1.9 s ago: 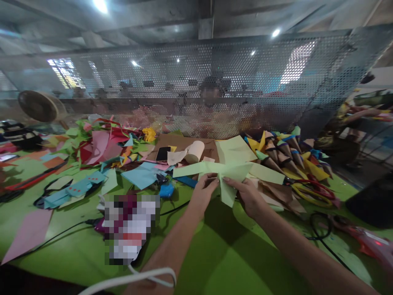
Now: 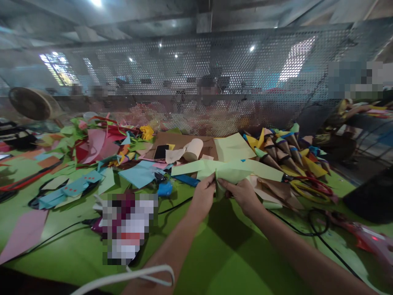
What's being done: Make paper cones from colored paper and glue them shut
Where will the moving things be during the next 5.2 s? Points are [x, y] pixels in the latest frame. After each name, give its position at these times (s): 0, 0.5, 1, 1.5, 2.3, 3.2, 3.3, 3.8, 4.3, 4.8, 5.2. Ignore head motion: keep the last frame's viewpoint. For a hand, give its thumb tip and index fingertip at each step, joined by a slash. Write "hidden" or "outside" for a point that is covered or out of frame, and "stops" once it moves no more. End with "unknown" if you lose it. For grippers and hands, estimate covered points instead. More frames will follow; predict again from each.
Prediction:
light green folded paper sheet: [222, 179] [222, 179] [223, 178] [224, 177] [222, 174] [222, 178] [221, 178] [223, 182] [226, 185] [227, 189] [228, 189]
left hand: [220, 181]/[225, 173] [219, 181]/[225, 172] [223, 189]/[227, 168] [211, 187]/[212, 167] [208, 185]/[216, 169] [215, 179]/[218, 181] [214, 180]/[218, 182] [212, 181]/[214, 177] [211, 177]/[211, 174] [218, 181]/[219, 178] [218, 177]/[221, 178]
right hand: [216, 181]/[223, 188] [216, 182]/[220, 185] [217, 181]/[219, 182] [230, 169]/[231, 173] [228, 175]/[229, 176] [225, 178]/[224, 176] [224, 179]/[221, 173] [227, 176]/[227, 176] [226, 176]/[226, 174] [223, 178]/[223, 178] [224, 177]/[224, 178]

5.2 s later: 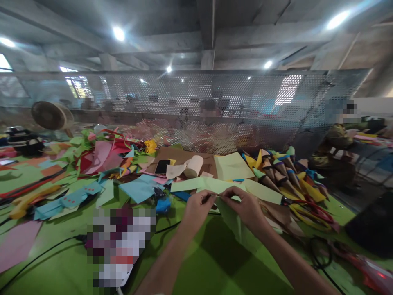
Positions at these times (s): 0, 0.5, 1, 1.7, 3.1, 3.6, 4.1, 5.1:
light green folded paper sheet: [227, 209] [228, 208] [227, 208] [222, 202] [220, 194] [221, 189] [218, 191] [221, 207]
left hand: [217, 196]/[220, 197] [214, 193]/[215, 195] [211, 195]/[216, 198] [213, 198]/[216, 198] [216, 197]/[215, 196] [218, 195]/[215, 194] [208, 188]/[208, 193] [215, 201]/[212, 210]
right hand: [223, 196]/[223, 198] [224, 196]/[224, 195] [224, 198]/[223, 195] [224, 197]/[228, 201] [225, 195]/[228, 196] [216, 202]/[216, 205] [216, 202]/[218, 209] [224, 196]/[224, 197]

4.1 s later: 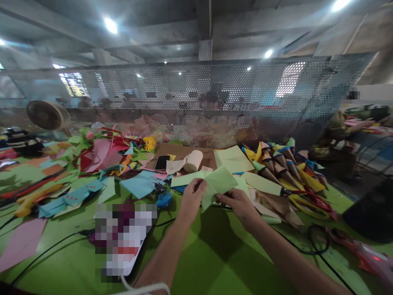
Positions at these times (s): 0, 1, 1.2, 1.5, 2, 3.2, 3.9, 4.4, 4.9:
light green folded paper sheet: [217, 184] [221, 200] [222, 201] [223, 202] [223, 191] [223, 200] [223, 201] [220, 202] [217, 198]
left hand: [208, 182]/[207, 187] [214, 194]/[212, 203] [214, 196]/[213, 204] [215, 195]/[213, 204] [210, 184]/[210, 192] [216, 188]/[214, 198] [218, 190]/[218, 190] [217, 188]/[215, 190] [211, 183]/[210, 187]
right hand: [215, 195]/[218, 201] [223, 189]/[224, 190] [222, 191]/[223, 191] [223, 188]/[222, 190] [230, 191]/[225, 175] [230, 197]/[222, 194] [229, 195]/[221, 192] [229, 194]/[225, 191] [228, 188]/[228, 186]

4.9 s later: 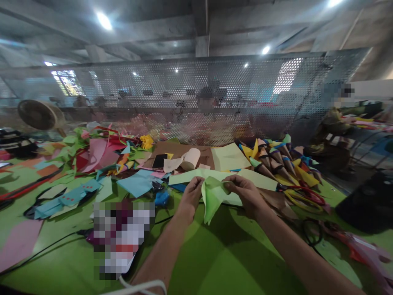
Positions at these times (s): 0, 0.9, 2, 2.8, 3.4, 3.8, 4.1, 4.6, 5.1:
light green folded paper sheet: [214, 195] [215, 194] [220, 194] [219, 191] [218, 191] [219, 189] [215, 190] [215, 192] [218, 193]
left hand: [208, 180]/[206, 184] [208, 179]/[204, 187] [212, 183]/[211, 189] [211, 182]/[209, 189] [211, 182]/[207, 188] [207, 183]/[207, 189] [211, 189]/[213, 192] [215, 187]/[218, 186] [214, 188]/[215, 189]
right hand: [224, 184]/[224, 183] [226, 185]/[226, 184] [226, 181]/[229, 186] [230, 176]/[234, 187] [230, 177]/[229, 182] [234, 173]/[228, 174] [217, 193]/[215, 191] [220, 189]/[218, 188] [222, 188]/[223, 189]

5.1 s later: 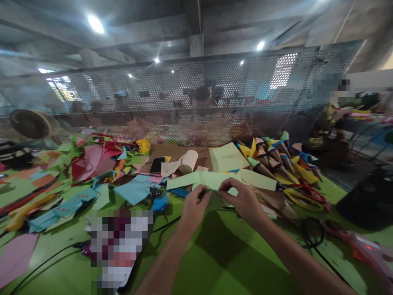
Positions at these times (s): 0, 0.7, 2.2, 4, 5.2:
light green folded paper sheet: [216, 197] [213, 196] [208, 194] [209, 198] [219, 200]
left hand: [212, 192]/[213, 193] [207, 187]/[207, 190] [202, 186]/[201, 189] [208, 192]/[205, 201] [215, 204]/[216, 213]
right hand: [219, 191]/[221, 193] [217, 192]/[222, 195] [216, 192]/[221, 195] [214, 194]/[216, 191] [222, 182]/[222, 190]

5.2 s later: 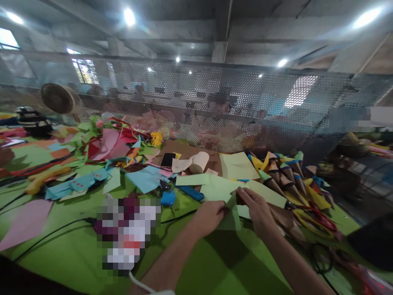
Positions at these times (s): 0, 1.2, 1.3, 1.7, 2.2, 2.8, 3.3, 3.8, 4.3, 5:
light green folded paper sheet: [230, 206] [223, 200] [222, 200] [222, 199] [226, 199] [225, 199] [221, 196] [220, 190] [221, 194] [229, 200]
left hand: [224, 209]/[224, 217] [224, 195]/[227, 198] [224, 196]/[229, 200] [223, 192]/[226, 200] [225, 196]/[222, 198] [225, 196]/[221, 198] [221, 199]/[220, 193] [226, 193]/[228, 196] [226, 203]/[226, 213] [222, 193]/[222, 200]
right hand: [237, 189]/[234, 197] [232, 199]/[229, 193] [233, 200]/[229, 195] [234, 199]/[226, 196] [233, 196]/[232, 192] [231, 194]/[232, 201] [227, 200]/[228, 201] [224, 199]/[224, 202] [225, 200]/[228, 193] [236, 192]/[235, 191]

